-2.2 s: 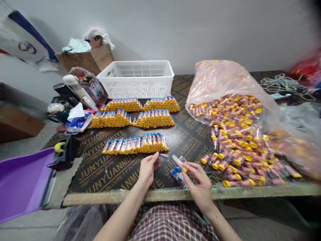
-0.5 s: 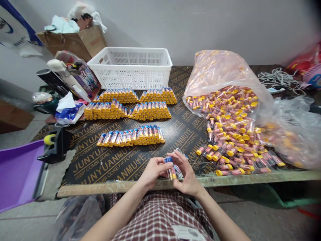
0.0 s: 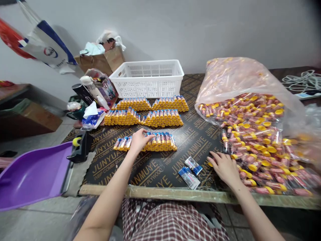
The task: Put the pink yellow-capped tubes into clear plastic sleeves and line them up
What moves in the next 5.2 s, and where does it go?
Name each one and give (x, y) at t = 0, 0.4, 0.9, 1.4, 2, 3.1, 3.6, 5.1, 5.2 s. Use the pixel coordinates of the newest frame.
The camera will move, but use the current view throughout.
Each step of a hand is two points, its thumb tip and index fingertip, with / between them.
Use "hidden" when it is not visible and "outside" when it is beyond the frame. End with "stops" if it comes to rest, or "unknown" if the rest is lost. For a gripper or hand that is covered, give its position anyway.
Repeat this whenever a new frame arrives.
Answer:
pink tube with yellow cap: hidden (206, 158) (206, 156) (196, 158) (186, 163) (185, 177) (181, 176) hidden hidden
clear sleeve with blue top: hidden hidden (187, 169) (181, 160) (173, 156) (184, 173) (181, 172) hidden hidden
clear sleeve with blue top: hidden hidden hidden hidden hidden hidden hidden (188, 172) (184, 164)
left hand: (194, 133)/(188, 132) (224, 167)/(217, 166) (222, 171)/(222, 171) (220, 163)/(215, 160) (209, 152)/(209, 157) (229, 175)/(226, 174) (227, 172)/(222, 173) (224, 171)/(222, 173) (222, 167)/(217, 167)
right hand: (251, 157)/(252, 152) (246, 162)/(251, 154) (254, 163)/(251, 156) (244, 169)/(242, 162) (235, 176)/(231, 166) (229, 189)/(228, 162) (225, 186)/(228, 158) (249, 160)/(248, 155) (246, 163)/(245, 159)

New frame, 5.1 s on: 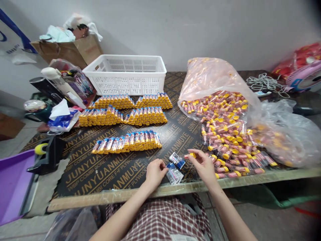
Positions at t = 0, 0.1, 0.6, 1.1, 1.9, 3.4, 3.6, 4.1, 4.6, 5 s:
pink tube with yellow cap: (190, 155) (183, 157) (171, 164) (162, 169) (168, 179) hidden hidden hidden hidden hidden
clear sleeve with blue top: (172, 173) (168, 165) (153, 161) (158, 164) (167, 175) hidden hidden hidden hidden hidden
pink tube with yellow cap: hidden hidden hidden hidden hidden (202, 155) (204, 149) (180, 158) (185, 147) (182, 139)
clear sleeve with blue top: hidden hidden hidden hidden hidden (173, 174) (172, 174) (166, 165) (155, 160) (159, 159)
left hand: (208, 167)/(206, 169) (206, 163)/(202, 164) (193, 151)/(192, 154) (195, 152)/(196, 153) (212, 170)/(210, 169) (210, 168)/(209, 170) (208, 166)/(209, 170) (205, 160)/(201, 162) (195, 156)/(194, 157) (197, 156)/(195, 158)
right hand: (230, 153)/(229, 149) (227, 157)/(226, 153) (218, 170)/(215, 163) (213, 174)/(206, 167) (214, 184)/(211, 159) (243, 152)/(240, 151) (241, 147)/(243, 144) (227, 157)/(226, 153) (229, 149)/(227, 144) (223, 143)/(222, 133)

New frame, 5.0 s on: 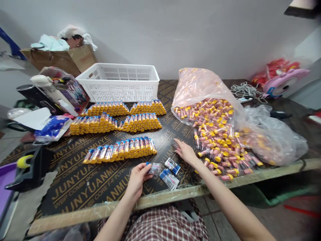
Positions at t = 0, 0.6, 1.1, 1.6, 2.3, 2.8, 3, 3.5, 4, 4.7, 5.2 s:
pink tube with yellow cap: (177, 145) (180, 141) (165, 175) (160, 182) (159, 183) (152, 184) (150, 187) (151, 179) (155, 188) (158, 186) (159, 186)
clear sleeve with blue top: (153, 168) (157, 165) (148, 169) (153, 175) (151, 175) (145, 169) (148, 170) (148, 169) (153, 181) (157, 183) (158, 183)
left hand: (193, 163)/(190, 165) (195, 163)/(193, 164) (188, 158)/(189, 162) (194, 161)/(194, 166) (192, 161)/(192, 166) (193, 162)/(188, 158) (194, 163)/(188, 163) (196, 165)/(194, 164) (200, 168)/(202, 168) (204, 173)/(202, 175) (203, 173)/(202, 173)
right hand: (218, 148)/(216, 138) (220, 145)/(217, 142) (202, 174)/(210, 148) (200, 181)/(200, 155) (200, 178)/(198, 156) (201, 184)/(198, 162) (199, 189)/(197, 168) (202, 180)/(199, 165) (205, 187)/(198, 160) (204, 186)/(203, 158) (205, 187)/(206, 158)

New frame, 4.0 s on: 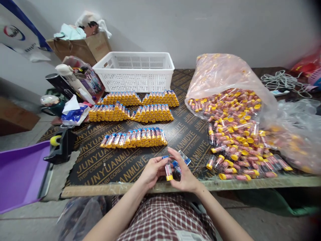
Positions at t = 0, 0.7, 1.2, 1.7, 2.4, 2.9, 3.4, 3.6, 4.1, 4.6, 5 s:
pink tube with yellow cap: (168, 171) (170, 170) (171, 170) (171, 170) (138, 154) hidden hidden hidden hidden hidden hidden
clear sleeve with blue top: (167, 165) (169, 167) (170, 167) (171, 166) (137, 151) hidden hidden hidden hidden hidden hidden
pink tube with yellow cap: hidden hidden hidden hidden hidden hidden (207, 158) (206, 157) (187, 153) (177, 159) (174, 161)
clear sleeve with blue top: hidden hidden hidden hidden hidden hidden (178, 167) (177, 168) (173, 163) (159, 155) (161, 154)
left hand: (210, 158)/(212, 159) (215, 164)/(212, 166) (214, 164)/(213, 163) (214, 164)/(212, 164) (185, 145)/(183, 144) unknown
right hand: (214, 177)/(209, 151) (214, 176)/(214, 150) (215, 177)/(217, 150) (215, 176)/(218, 149) (217, 167)/(226, 142) (240, 155)/(241, 145) (248, 161)/(250, 154) (249, 159)/(250, 151) (233, 158)/(232, 151) (223, 164)/(220, 156) (219, 166)/(216, 158)

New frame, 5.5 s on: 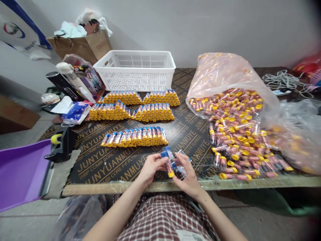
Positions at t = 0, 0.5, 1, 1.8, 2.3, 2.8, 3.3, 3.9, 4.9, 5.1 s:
clear sleeve with blue top: (167, 161) (172, 168) (171, 168) hidden hidden hidden hidden hidden hidden hidden
clear sleeve with blue top: (169, 154) (168, 153) (168, 154) (167, 155) (174, 148) (172, 149) (161, 152) (166, 158) (175, 168) (165, 166)
pink tube with yellow cap: hidden hidden hidden hidden (210, 143) (204, 138) (177, 156) (171, 166) (176, 173) (166, 171)
left hand: (210, 157)/(211, 157) (217, 165)/(217, 169) (214, 164)/(215, 168) (171, 131)/(167, 134) (206, 151)/(204, 153) (209, 155)/(205, 152) (200, 147)/(199, 151) (211, 157)/(207, 150) (219, 166)/(221, 168) (207, 157)/(207, 160)
right hand: (217, 173)/(216, 153) (218, 179)/(216, 153) (215, 177)/(216, 151) (234, 159)/(236, 146) (256, 151)/(253, 145) (247, 145)/(241, 139) (226, 166)/(222, 157) (220, 170)/(216, 156) (221, 182)/(219, 154) (222, 172)/(224, 147)

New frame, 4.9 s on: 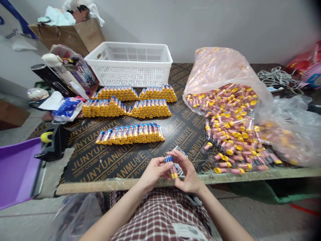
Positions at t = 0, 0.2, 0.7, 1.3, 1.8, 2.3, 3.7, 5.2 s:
clear sleeve with blue top: (171, 165) (160, 163) (82, 142) hidden hidden hidden hidden hidden
pink tube with yellow cap: (172, 170) (161, 168) (81, 145) hidden hidden hidden hidden hidden
pink tube with yellow cap: hidden hidden hidden (194, 144) (194, 148) (186, 151) (167, 169) (71, 154)
clear sleeve with blue top: hidden hidden hidden (177, 163) (175, 162) (164, 153) (166, 164) (71, 152)
left hand: (215, 163)/(217, 164) (203, 153)/(203, 156) (152, 128)/(147, 132) (214, 159)/(210, 158) (212, 158)/(211, 161) (206, 153)/(200, 148) (210, 159)/(211, 159) (144, 129)/(141, 133)
right hand: (217, 178)/(215, 151) (218, 168)/(220, 143) (247, 147)/(243, 144) (235, 148)/(235, 138) (234, 150)/(238, 141) (231, 156)/(230, 150) (214, 172)/(211, 150) (203, 143)/(206, 130)

